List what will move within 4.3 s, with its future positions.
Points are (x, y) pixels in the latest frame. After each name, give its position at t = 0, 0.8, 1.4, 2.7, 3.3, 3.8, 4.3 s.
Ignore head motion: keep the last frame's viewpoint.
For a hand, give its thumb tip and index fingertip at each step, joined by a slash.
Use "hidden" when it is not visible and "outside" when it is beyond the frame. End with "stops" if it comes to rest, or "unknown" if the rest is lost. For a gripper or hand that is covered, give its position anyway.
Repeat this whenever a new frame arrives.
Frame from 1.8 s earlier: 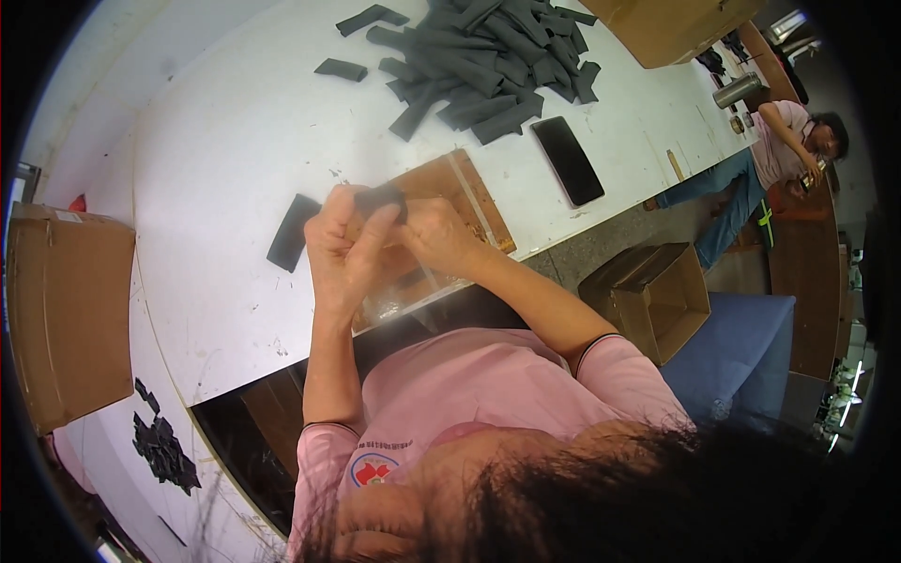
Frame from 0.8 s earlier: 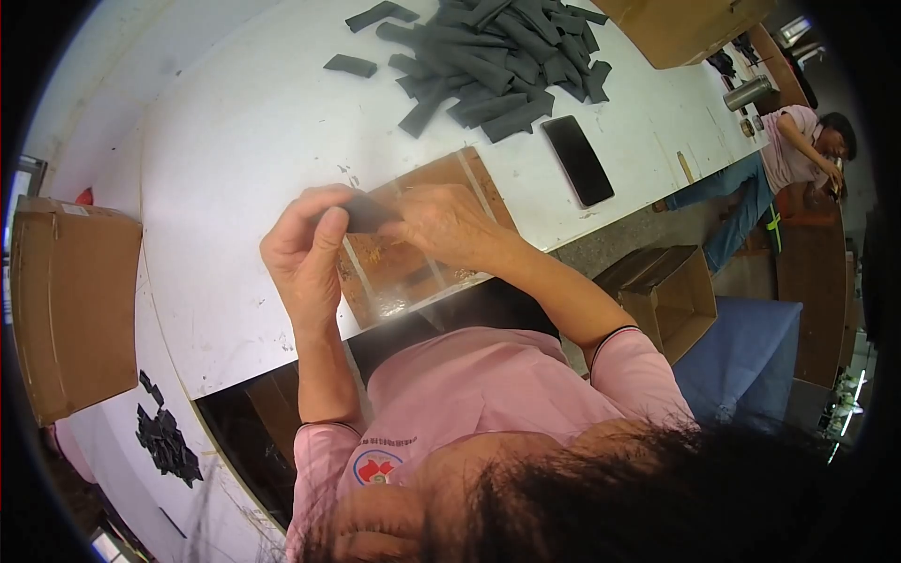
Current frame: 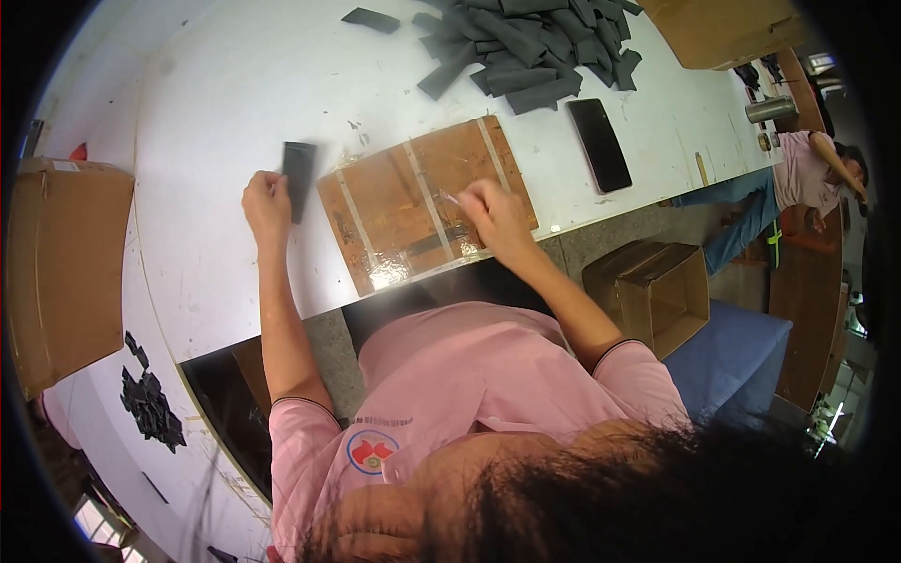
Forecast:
dark grey fabric sleeve: (297, 177) (495, 220) (492, 221) (447, 221) (439, 220) (452, 248) (376, 195)
left hand: (283, 178)/(277, 179) (415, 230)/(416, 206) (435, 251)/(438, 237) (438, 252)/(435, 248) (422, 241)/(420, 220) (444, 261)/(438, 220) (330, 208)/(353, 139)
right hand: (465, 196)/(473, 198) (469, 227)/(458, 226) (475, 223)/(459, 228) (449, 261)/(453, 242) (444, 246)/(446, 254) (461, 227)/(456, 235) (393, 156)/(402, 171)

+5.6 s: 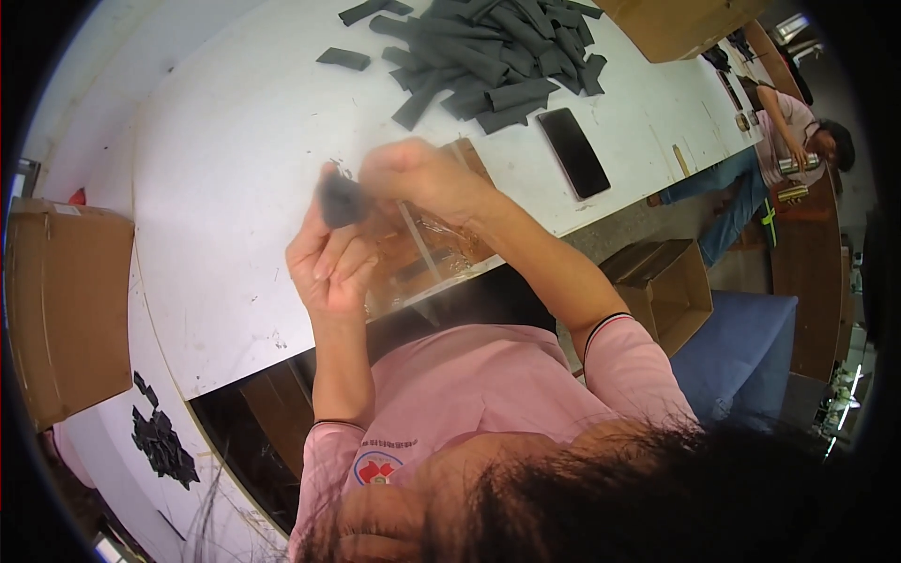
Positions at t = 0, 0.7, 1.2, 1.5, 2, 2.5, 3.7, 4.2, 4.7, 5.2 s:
dark grey fabric sleeve: (342, 200) (334, 205) (367, 191) (378, 196) (387, 204) (352, 201) hidden hidden hidden hidden
left hand: (317, 213)/(328, 172) (324, 216)/(330, 208) (394, 191)/(395, 187) (405, 197)/(404, 197) (373, 200)/(364, 186) (296, 213)/(304, 199) (285, 272)/(282, 270) (277, 267)/(278, 266) (278, 267)/(280, 267) (131, 278)/(117, 276)
right hand: (356, 181)/(367, 202) (377, 213)/(390, 192) (387, 218)/(390, 197) (390, 218)/(381, 195) (386, 214)/(395, 206) (382, 220)/(398, 206) (451, 150)/(461, 149) (448, 150)/(457, 150) (448, 152)/(456, 152) (473, 158)/(480, 157)

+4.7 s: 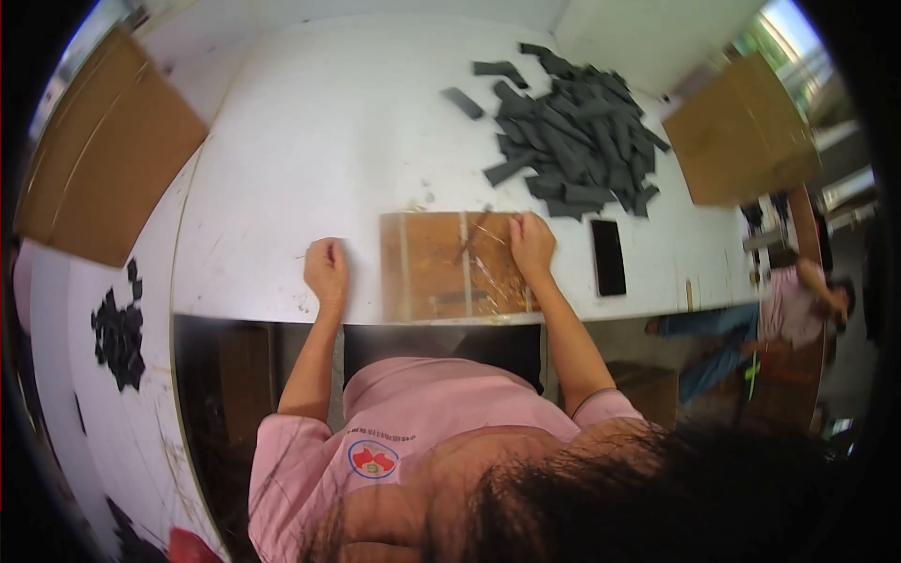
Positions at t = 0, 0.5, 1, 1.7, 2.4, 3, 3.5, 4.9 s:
large open cardboard box: (110, 148) (110, 148) (91, 145) (85, 163) (112, 171) (108, 169) (103, 173) (103, 176)
white paper slip: hidden hidden hidden (89, 114) (89, 114) (85, 166) (59, 219) (59, 219)
left hand: (334, 244)/(334, 246) (204, 171)/(195, 160) (69, 118)/(56, 128) (85, 194)/(74, 191) (110, 150)/(110, 151) (92, 178)/(93, 177) (124, 153)/(113, 170) (137, 173)/(126, 182)
right hand: (514, 222)/(520, 224) (530, 234)/(535, 236) (549, 233)/(554, 251) (229, 99)/(221, 47) (161, 138)/(160, 130) (148, 143)/(153, 136) (144, 146)/(148, 141) (151, 134)/(153, 128)

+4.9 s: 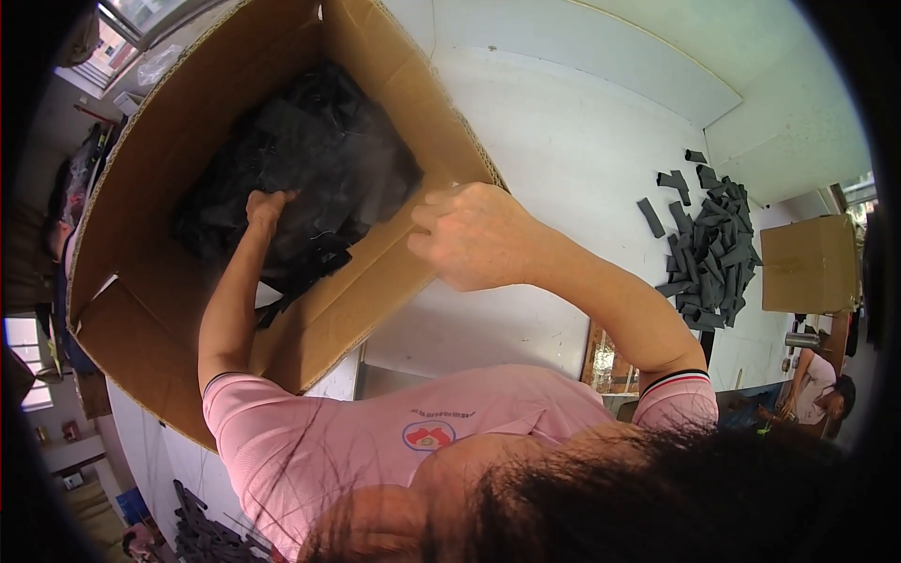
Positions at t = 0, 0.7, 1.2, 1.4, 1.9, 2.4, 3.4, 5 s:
large open cardboard box: (268, 211) (268, 209) (268, 213) (267, 214) (267, 217) (266, 211) (242, 186) (253, 176)
bunch of dark fabric pieces: hidden (328, 217) (338, 214) (343, 217) (352, 221) (352, 233) (201, 138) (506, 223)
left hand: (297, 193)/(270, 195) (312, 175)/(284, 170) (313, 174)/(312, 178) (316, 172)/(315, 175) (318, 174)/(318, 175) (321, 187)/(323, 185) unknown
right hand: (450, 250)/(456, 246) (449, 239)/(453, 235) (446, 236)/(446, 231) (445, 237)/(444, 230) (445, 234)/(448, 228) (447, 223)/(443, 216) (266, 128)/(273, 90) (531, 280)/(513, 253)

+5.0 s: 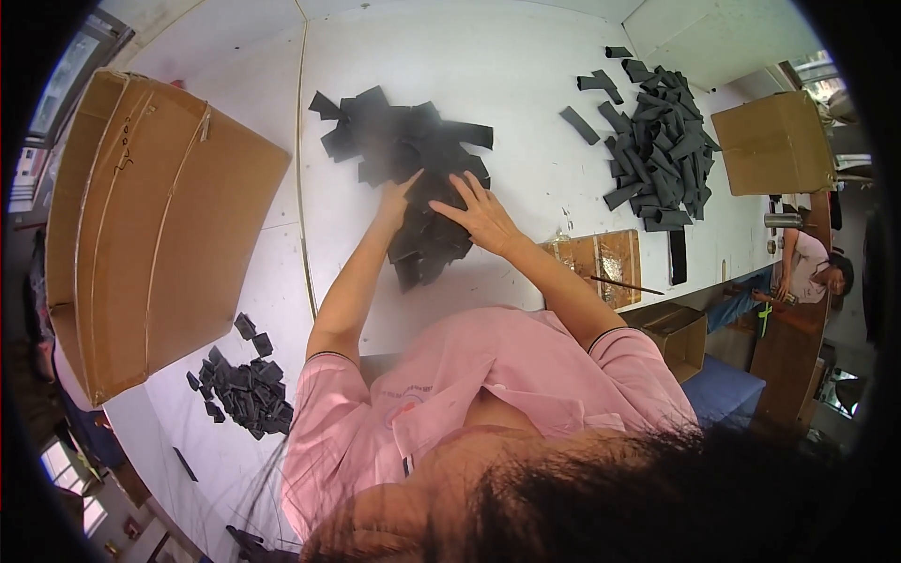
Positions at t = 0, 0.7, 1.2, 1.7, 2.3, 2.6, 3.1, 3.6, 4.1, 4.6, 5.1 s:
large open cardboard box: (162, 232) (149, 225) (177, 272) (194, 271) (187, 270) (186, 272) (186, 277) (185, 276) (180, 272) (170, 263) (168, 264)
right hand: (463, 225)/(433, 206) (465, 257)/(455, 209) (339, 237)/(308, 177) (281, 276)/(310, 230) (257, 269)/(291, 223) (258, 265)/(291, 221) (258, 256)/(287, 218) (252, 255)/(283, 218) (258, 274)/(281, 235) (254, 274)/(274, 240) (246, 284)/(272, 240)

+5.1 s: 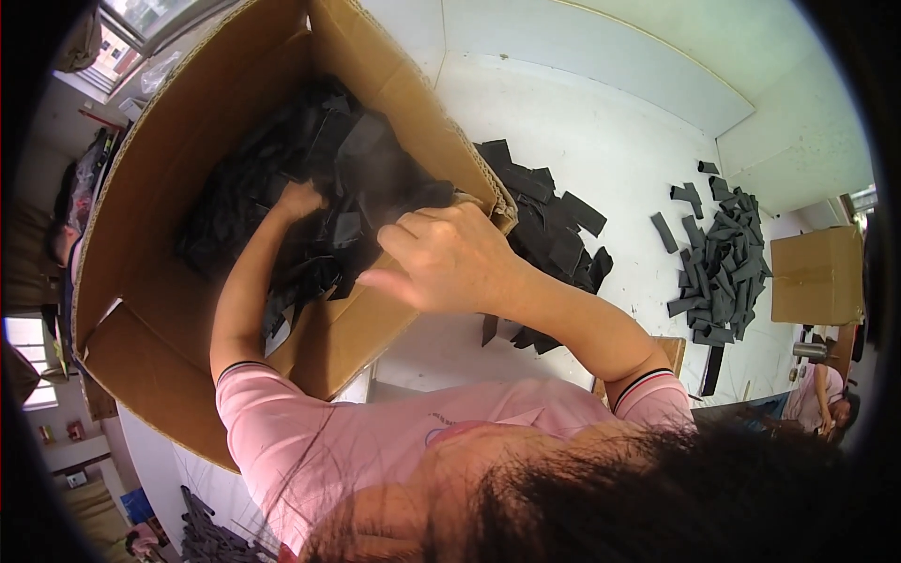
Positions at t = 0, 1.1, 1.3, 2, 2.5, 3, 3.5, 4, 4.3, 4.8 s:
large open cardboard box: (275, 225) (286, 218) (279, 219) (289, 207) (284, 214) (271, 217) (244, 210) (267, 223) stops
bunch of dark fabric pieces: (327, 246) (317, 281) (312, 281) (308, 286) (308, 290) (304, 287) (282, 250) (201, 90) (179, 37) (545, 224)
left hand: (327, 204)/(323, 190) (348, 269)/(349, 246) (342, 254)/(338, 222) (337, 258)/(339, 225) (340, 258)/(350, 232) (341, 267)/(346, 236) (319, 219)/(322, 205) (207, 108)/(220, 101) (186, 82)/(199, 79) (543, 191)/(547, 191)
right hand: (375, 284)/(415, 253) (375, 267)/(411, 244) (374, 258)/(408, 242) (371, 242)/(403, 231) (365, 219)/(396, 220) (365, 202)/(392, 205) (333, 163)/(361, 164) (223, 125)/(246, 37) (222, 7)/outside (561, 259)/(574, 205)

